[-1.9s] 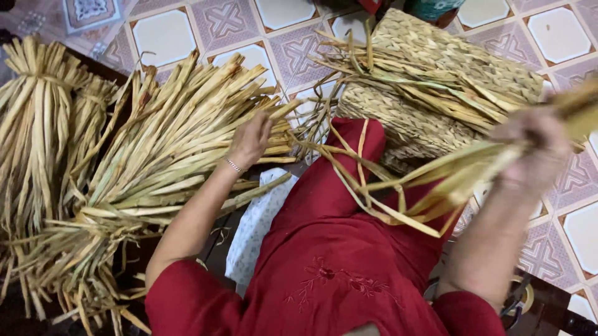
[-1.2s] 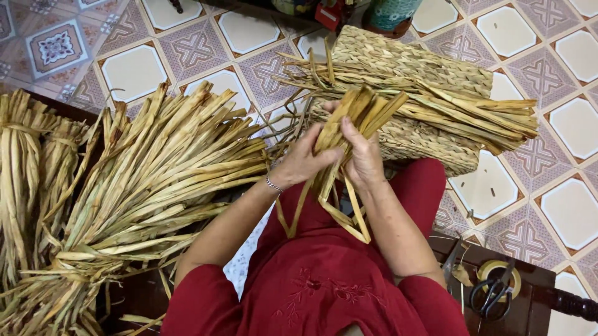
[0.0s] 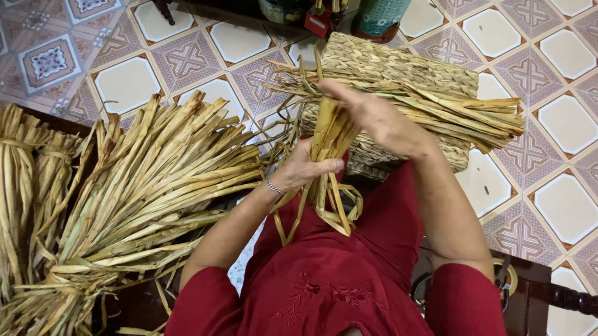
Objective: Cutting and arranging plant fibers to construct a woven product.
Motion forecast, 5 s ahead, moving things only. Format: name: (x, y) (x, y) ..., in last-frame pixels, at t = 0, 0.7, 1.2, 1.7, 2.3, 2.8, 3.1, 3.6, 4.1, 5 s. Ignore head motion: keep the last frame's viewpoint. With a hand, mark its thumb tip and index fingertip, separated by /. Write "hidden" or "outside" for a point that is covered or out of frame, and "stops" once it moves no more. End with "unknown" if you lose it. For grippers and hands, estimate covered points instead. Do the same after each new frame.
bunch of dried water hyacinth stalks: (327, 159) (347, 166) (434, 133) (416, 195) (394, 202) (335, 199) (293, 187) (291, 186) (283, 188) (379, 163)
left hand: (341, 164)/(342, 152) (350, 199)/(361, 179) (306, 163)/(311, 151) (249, 221)/(256, 206) (238, 172)/(236, 162) (246, 141)/(244, 131) (270, 145)/(266, 138) (267, 148)/(264, 149) (267, 164)/(258, 146) (144, 216)/(120, 219)
right hand: (370, 121)/(327, 79) (363, 132)/(350, 140) unknown

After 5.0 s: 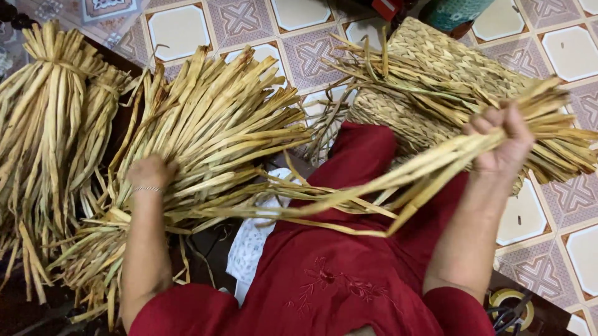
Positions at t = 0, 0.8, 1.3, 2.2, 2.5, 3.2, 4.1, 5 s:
bunch of dried water hyacinth stalks: (425, 168) (356, 168) (353, 166) (360, 174) (363, 174) (328, 165) (394, 146) (391, 172)
left hand: (181, 162)/(158, 159) (281, 108)/(282, 109) (324, 132)/(324, 135) (289, 128)/(285, 123) (291, 165)/(288, 142) (303, 123)/(306, 102) (283, 120)/(279, 111) (299, 109)/(297, 112)
right hand: (511, 104)/(503, 111) (376, 114)/(376, 107) (388, 114)/(380, 108) (391, 123)/(389, 115) (394, 124)/(391, 116) (336, 120)/(337, 108) (467, 84)/(453, 83) (433, 118)/(428, 107)

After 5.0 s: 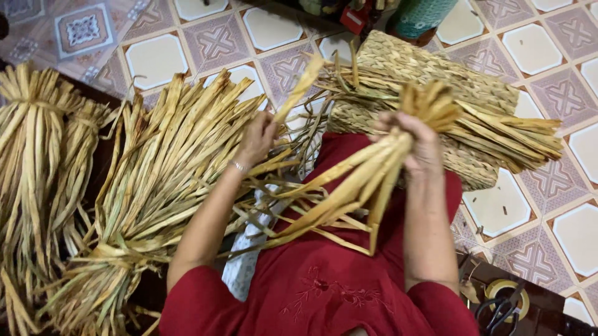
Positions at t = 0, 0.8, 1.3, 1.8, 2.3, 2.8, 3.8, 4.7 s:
bunch of dried water hyacinth stalks: (369, 173) (388, 137) (496, 69) (496, 34) (516, 57) (531, 81) (357, 10) (307, 109)
large black scissors with long blades: (461, 285) (461, 285) (461, 285) (461, 285) (461, 285) (461, 285) (461, 285) (441, 276)
left hand: (274, 123)/(274, 126) (388, 145)/(408, 81) (374, 158)/(381, 143) (352, 110)/(354, 99) (430, 86)/outside (521, 152)/(536, 99) outside (287, 75)/(292, 79)
right hand: (399, 116)/(394, 106) (431, 82)/(425, 78) outside (502, 14)/outside (435, 134)/(446, 111) (492, 55)/outside (422, 138)/(415, 118) (443, 273)/(453, 280)

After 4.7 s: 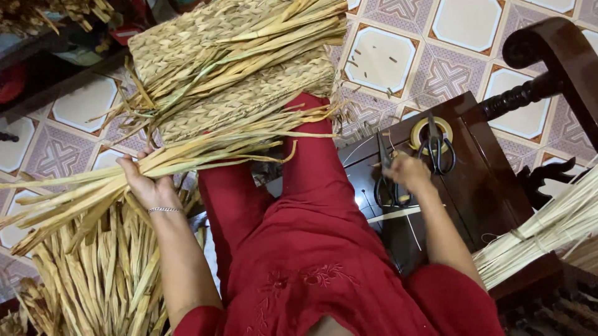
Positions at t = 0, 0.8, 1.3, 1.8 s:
bunch of dried water hyacinth stalks: (168, 163) (170, 165) (172, 170) (176, 174)
large black scissors with long blades: (388, 174) (397, 171) (363, 158) (367, 157)
left hand: (116, 160)/(128, 156) (114, 164)/(123, 162) (115, 172)/(125, 167) (120, 173)/(127, 169)
right hand: (384, 173)/(395, 170) (391, 180)/(409, 168) (363, 165)/(363, 153) (363, 164)/(363, 156)

